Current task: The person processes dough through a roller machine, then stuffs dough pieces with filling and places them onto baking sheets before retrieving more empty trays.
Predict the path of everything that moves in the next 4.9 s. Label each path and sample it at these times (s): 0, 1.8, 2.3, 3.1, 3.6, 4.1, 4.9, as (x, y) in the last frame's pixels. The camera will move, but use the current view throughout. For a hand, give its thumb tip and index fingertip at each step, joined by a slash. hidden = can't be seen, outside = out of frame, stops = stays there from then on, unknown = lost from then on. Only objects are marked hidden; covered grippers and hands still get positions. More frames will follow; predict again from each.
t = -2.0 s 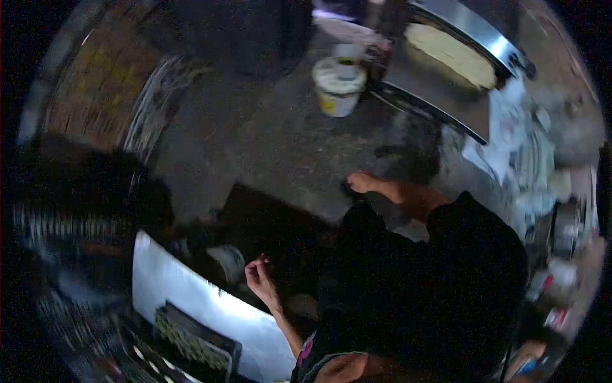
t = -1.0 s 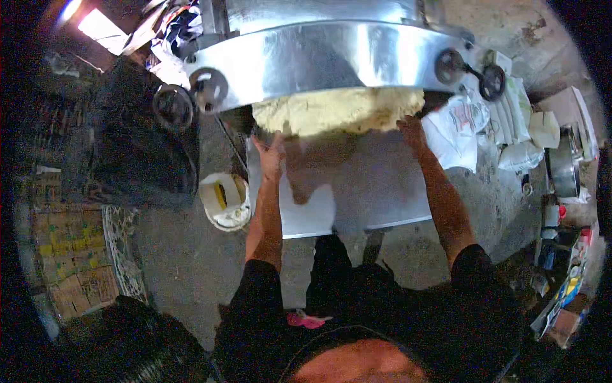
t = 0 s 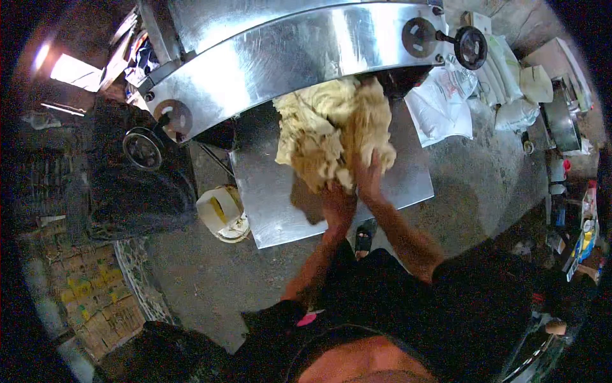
large mass of pale dough: (333, 132) hidden (260, 7) (260, 7) (260, 7) outside (293, 148)
ragged dough scrap: hidden (296, 106) (291, 100) (236, 134) (300, 116) hidden hidden

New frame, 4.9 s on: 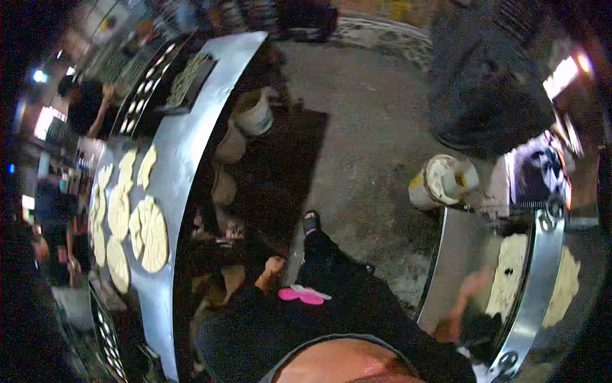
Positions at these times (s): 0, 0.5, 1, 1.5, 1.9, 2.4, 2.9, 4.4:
small dough piece: hidden (137, 178) (143, 177) (145, 115) (134, 100) (152, 115) (151, 100) (135, 90)
left hand: (287, 259)/(285, 259) (187, 179)/(190, 180) (146, 182)/(145, 188) (154, 127)/(154, 126) (140, 109)/(149, 112) (158, 124)/(162, 125) (154, 109)/(158, 110) (148, 98)/(146, 100)
right hand: (480, 273)/(487, 270) (323, 161)/(323, 156) (207, 107)/(204, 106) (155, 121)/(156, 123) (140, 101)/(148, 107) (170, 96)/(168, 99) (175, 83)/(172, 84) (150, 93)/(145, 92)

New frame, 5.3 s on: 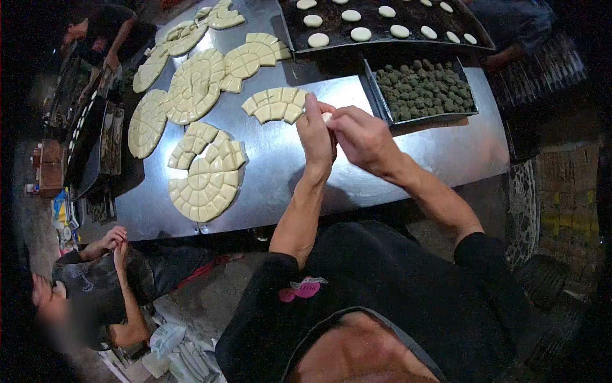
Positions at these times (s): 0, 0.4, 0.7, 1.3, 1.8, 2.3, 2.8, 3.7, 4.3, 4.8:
small dough piece: (327, 118) hidden hidden hidden hidden (434, 16) stops
small dough piece: (249, 106) (249, 106) (249, 106) (249, 106) (251, 105) (279, 144) (309, 137) (332, 152) (356, 106) (359, 105)
green filling ball: hidden hidden hidden hidden hidden hidden hidden hidden (421, 68) (364, 100)
left hand: (304, 98)/(331, 112) (302, 127)/(328, 133) (341, 158)/(350, 170) (241, 206)/(245, 203) (253, 106)/(250, 94) (281, 143)/(275, 136) (309, 127)/(305, 128) (331, 147)/(335, 146) (355, 96)/(358, 97) (358, 96)/(361, 93)
right hand: (339, 136)/(333, 127) (325, 152)/(319, 140) (355, 182)/(350, 176) (324, 160)/(320, 140) (348, 170)/(351, 162) (435, 22)/(435, 20) (415, 14)/(413, 9) (348, 154)/(349, 152) (425, 75)/(424, 68) (374, 94)/(371, 84)

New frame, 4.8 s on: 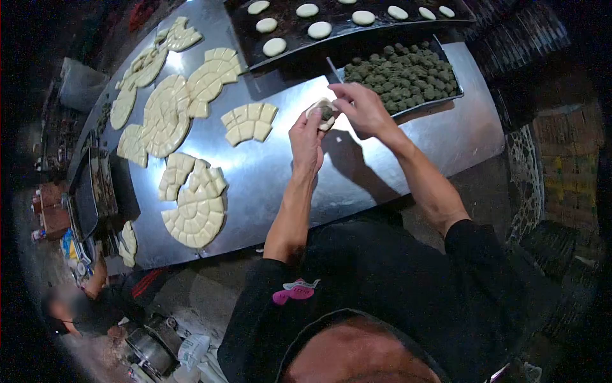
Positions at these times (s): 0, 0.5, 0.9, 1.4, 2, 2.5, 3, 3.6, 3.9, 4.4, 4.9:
small dough piece: (323, 116) (295, 137) (277, 141) (295, 118) (304, 170) hidden hidden (341, 192) (341, 192) (341, 192) hidden
left hand: (317, 111)/(322, 104) (296, 157)/(287, 133) (252, 129)/(282, 126) (267, 99)/(300, 104) (283, 161)/(311, 163) (234, 227)/(240, 222) (236, 222)/(239, 217) (366, 137)/(344, 115) (408, 208)/(415, 193) (470, 222)/(475, 228) (401, 214)/(396, 210)
right hand: (335, 104)/(331, 92) (303, 162)/(293, 152) (279, 143)/(282, 131) (302, 129)/(300, 120) (308, 195)/(297, 180) (301, 192)/(300, 175) (298, 187)/(293, 166) (421, 115)/(436, 111) (408, 178)/(407, 162) (449, 244)/(459, 230) (423, 303)/(421, 304)

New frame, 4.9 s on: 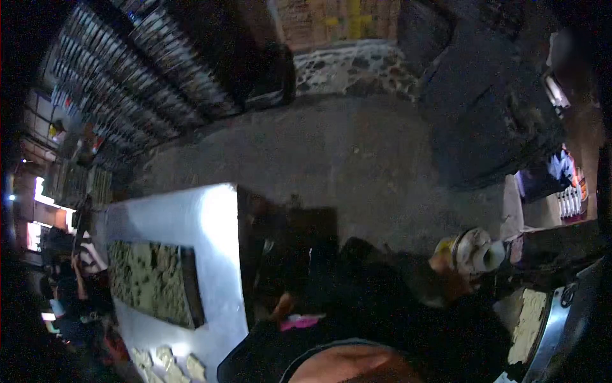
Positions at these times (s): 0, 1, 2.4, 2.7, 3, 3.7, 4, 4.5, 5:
stack of black baking trays: (271, 79) (271, 79) (271, 79) (274, 78) (271, 86) (270, 79) (271, 76) (261, 40) (261, 41)
left hand: (299, 293)/(298, 293) (331, 56)/(329, 60) (278, 45)/(281, 46) (284, 68)/(286, 68) (281, 74)/(280, 73) (279, 73)/(275, 71) (283, 64)/(279, 64) (271, 29)/(267, 28) (274, 30)/(270, 28)
right hand: (429, 264)/(431, 263) (408, 109)/(410, 112) (281, 26)/(281, 28) (283, 51)/(281, 51) (283, 62)/(282, 64) (272, 49)/(269, 49) (271, 42)/(267, 42) (259, 13)/(254, 14) (262, 13)/(256, 15)

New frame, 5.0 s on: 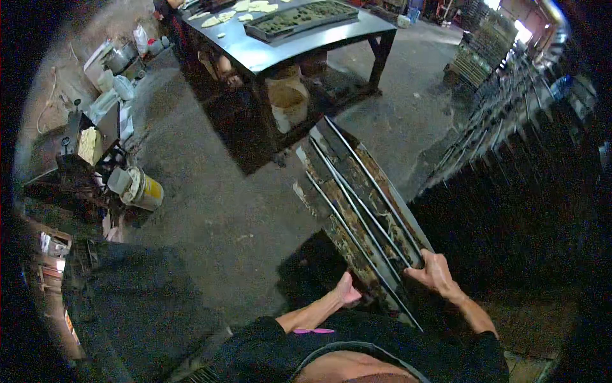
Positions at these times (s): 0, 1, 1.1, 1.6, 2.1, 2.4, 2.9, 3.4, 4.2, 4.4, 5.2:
small dough piece: (221, 35) (221, 35) (221, 35) (221, 35) (221, 35) (221, 35) (221, 35) (171, 93) (340, 132) (273, 87) hidden
small dough piece: hidden hidden hidden hidden hidden (225, 71) (225, 71) (227, 70) (205, 87) (206, 88) (194, 89)
stack of black baking trays: (365, 218) (277, 147) (261, 146) (231, 92) (281, 72) (317, 89) stops
left hand: (358, 262)/(375, 265) (238, 201)/(269, 193) (224, 195)/(252, 190) (187, 127)/(202, 119) (237, 84)/(247, 80) (276, 103)/(289, 107) (174, 134)/(177, 139) (222, 71)/(225, 66) (203, 87)/(202, 85) (206, 87)/(207, 85) (197, 77)/(198, 84)
right hand: (407, 272)/(421, 261) (280, 220)/(289, 202) (248, 211)/(256, 192) (170, 112)/(177, 100) (233, 85)/(240, 75) (272, 106)/(278, 100) (211, 96)/(216, 88) (183, 119)/(191, 119) (340, 142)/(346, 148) (260, 87)/(267, 89) (195, 78)/(193, 84)

